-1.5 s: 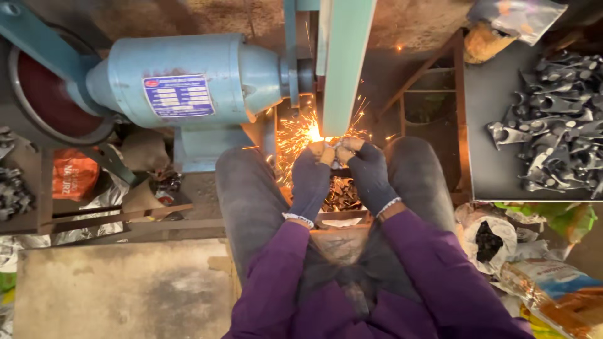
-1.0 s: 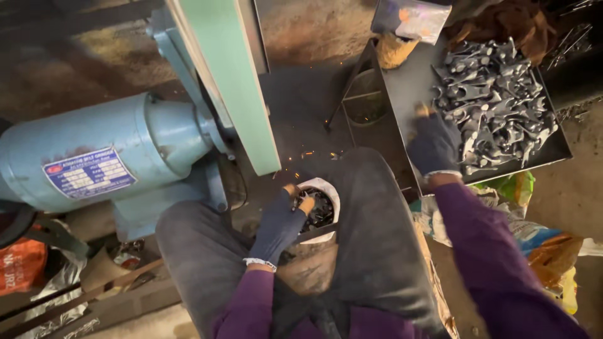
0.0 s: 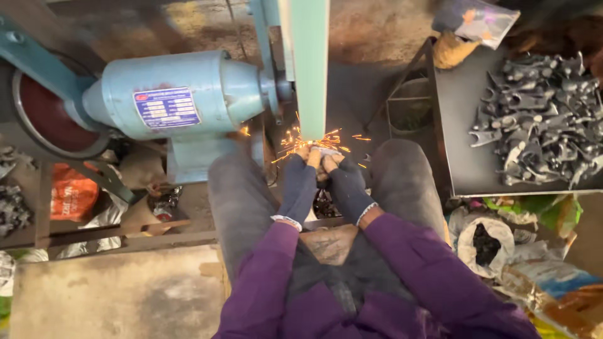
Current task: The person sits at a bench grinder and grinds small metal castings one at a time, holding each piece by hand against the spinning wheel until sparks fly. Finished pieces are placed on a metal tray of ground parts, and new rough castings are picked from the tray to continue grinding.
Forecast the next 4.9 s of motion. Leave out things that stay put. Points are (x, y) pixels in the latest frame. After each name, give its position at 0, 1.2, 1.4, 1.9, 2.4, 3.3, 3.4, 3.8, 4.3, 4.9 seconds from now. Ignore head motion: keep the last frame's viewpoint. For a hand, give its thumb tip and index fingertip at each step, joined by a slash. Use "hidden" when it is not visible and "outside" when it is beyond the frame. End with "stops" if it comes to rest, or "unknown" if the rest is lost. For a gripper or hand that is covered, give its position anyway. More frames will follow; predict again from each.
forked metal casting: (323, 153) (294, 144) (300, 145) (326, 145) (311, 150) (307, 143) (302, 142) (301, 144) (319, 158) (314, 147)
left hand: (315, 152)/(321, 151) (289, 146)/(291, 143) (294, 151)/(299, 147) (326, 147)/(333, 155) (307, 145)/(309, 146) (300, 145)/(301, 146) (295, 147)/(295, 149) (293, 152)/(300, 152) (315, 169)/(321, 174) (305, 156)/(313, 154)
right hand: (326, 161)/(318, 165) (303, 149)/(309, 152) (307, 153)/(313, 154) (334, 155)/(329, 163) (314, 162)/(307, 159) (312, 150)/(315, 149) (307, 149)/(310, 149) (302, 152)/(306, 153) (315, 184)/(314, 158) (309, 154)/(301, 148)

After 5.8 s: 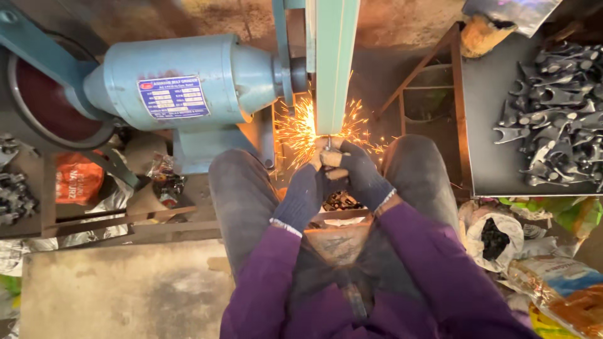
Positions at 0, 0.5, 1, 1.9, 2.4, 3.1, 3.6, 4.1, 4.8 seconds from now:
forked metal casting: (512, 135) (512, 135) (512, 135) (510, 134) (507, 148) (329, 168) (341, 144) (341, 140) (313, 141)
left hand: (318, 152)/(336, 155) (326, 154)/(332, 155) (319, 151)/(319, 150) (353, 181)/(342, 174) (361, 181)/(351, 172) (319, 157)/(326, 157) (333, 145)/(340, 142) (332, 146)/(333, 140) (304, 146)/(304, 139)
right hand: (328, 157)/(319, 150) (334, 169)/(329, 148) (330, 150)/(327, 146) (498, 158)/(490, 146) (505, 155)/(501, 142) (334, 174)/(336, 159) (347, 148)/(348, 146) (348, 144)/(352, 138) (318, 149)/(321, 150)

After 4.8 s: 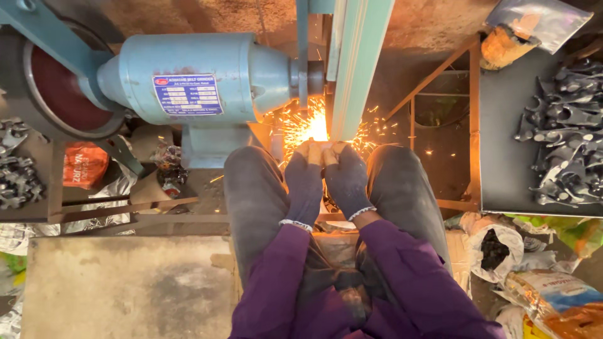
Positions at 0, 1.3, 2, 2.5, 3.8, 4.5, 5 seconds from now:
forked metal casting: (324, 145) (343, 148) (327, 145) (330, 148) (342, 167) (335, 152) (341, 152)
left hand: (314, 149)/(315, 142) (341, 149)/(342, 151) (319, 143)/(318, 138) (320, 153)/(329, 151) (331, 165)/(341, 169) (329, 152)/(343, 150) (338, 155)/(338, 152)
right hand: (328, 153)/(331, 154) (353, 152)/(347, 148) (331, 149)/(335, 150) (332, 155)/(334, 151) (334, 192)/(341, 151) (332, 151)/(328, 156) (350, 154)/(347, 147)

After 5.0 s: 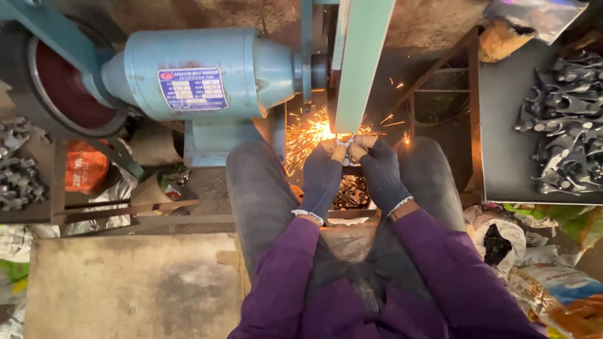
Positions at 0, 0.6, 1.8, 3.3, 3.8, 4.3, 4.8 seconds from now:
forked metal casting: (526, 118) hidden (347, 165) (328, 140) (342, 160) (355, 143) (343, 144)
left hand: (341, 150)/(341, 147) (365, 174)/(350, 155) (331, 163)/(334, 162) (317, 141)/(320, 142) (333, 156)/(328, 147) (355, 145)/(357, 148) (344, 143)/(348, 143)
right hand: (353, 148)/(351, 142) (489, 109)/(507, 96) (353, 169)/(355, 164) (331, 145)/(335, 148) (351, 169)/(350, 171) (362, 153)/(357, 160) (353, 146)/(349, 147)

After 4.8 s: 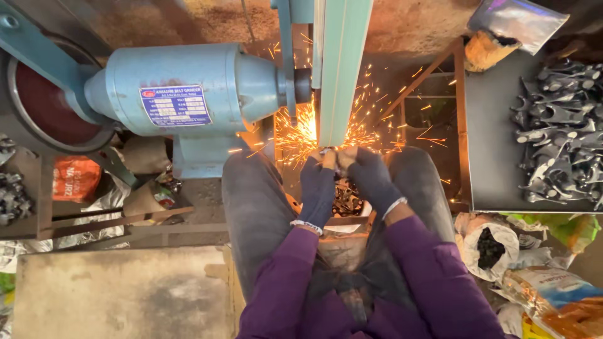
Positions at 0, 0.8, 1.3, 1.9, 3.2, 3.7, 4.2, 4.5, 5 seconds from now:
forked metal casting: (331, 153) (315, 150) (324, 161) (331, 156) (335, 162) (326, 156) hidden hidden hidden
left hand: (331, 153)/(335, 153) (307, 150)/(308, 150) (311, 164)/(317, 163) (317, 161)/(328, 160) (333, 162)/(334, 163) (319, 163)/(316, 162) (352, 188)/(341, 171) (349, 196)/(333, 182) (351, 193)/(339, 181)
right hand: (340, 156)/(337, 157) (321, 153)/(325, 157) (330, 166)/(328, 161) (330, 165)/(320, 153) (335, 171)/(333, 158) (335, 157)/(331, 150) (515, 87)/(568, 63) (514, 76)/(584, 40) (497, 104)/(507, 89)

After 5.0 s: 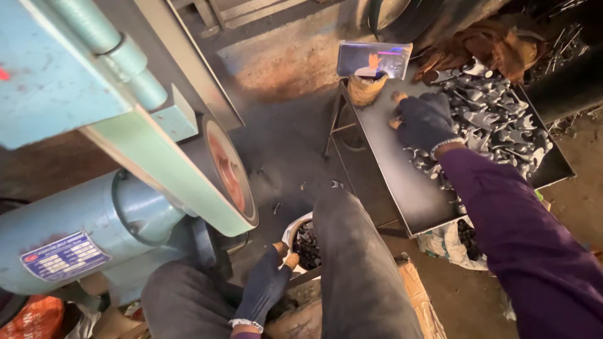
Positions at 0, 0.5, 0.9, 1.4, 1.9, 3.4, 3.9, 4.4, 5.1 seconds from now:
forked metal casting: hidden (385, 119) (261, 253) (264, 247) (264, 254) (271, 210) (259, 224) (247, 229) (273, 225)
left hand: (294, 256)/(282, 245) (297, 255)/(287, 247) (254, 250)/(268, 241) (249, 240)/(258, 238) (251, 238)/(267, 240) (276, 222)/(279, 222) (244, 232)/(250, 223) (238, 235)/(237, 228) (264, 228)/(268, 221)
right hand: (395, 125)/(397, 109) (379, 118)/(381, 114) (257, 267)/(262, 258) (270, 265)/(276, 240) (267, 273)/(264, 259) (270, 200)/(265, 186) (263, 232)/(266, 233) (249, 233)/(255, 232) (290, 241)/(293, 234)

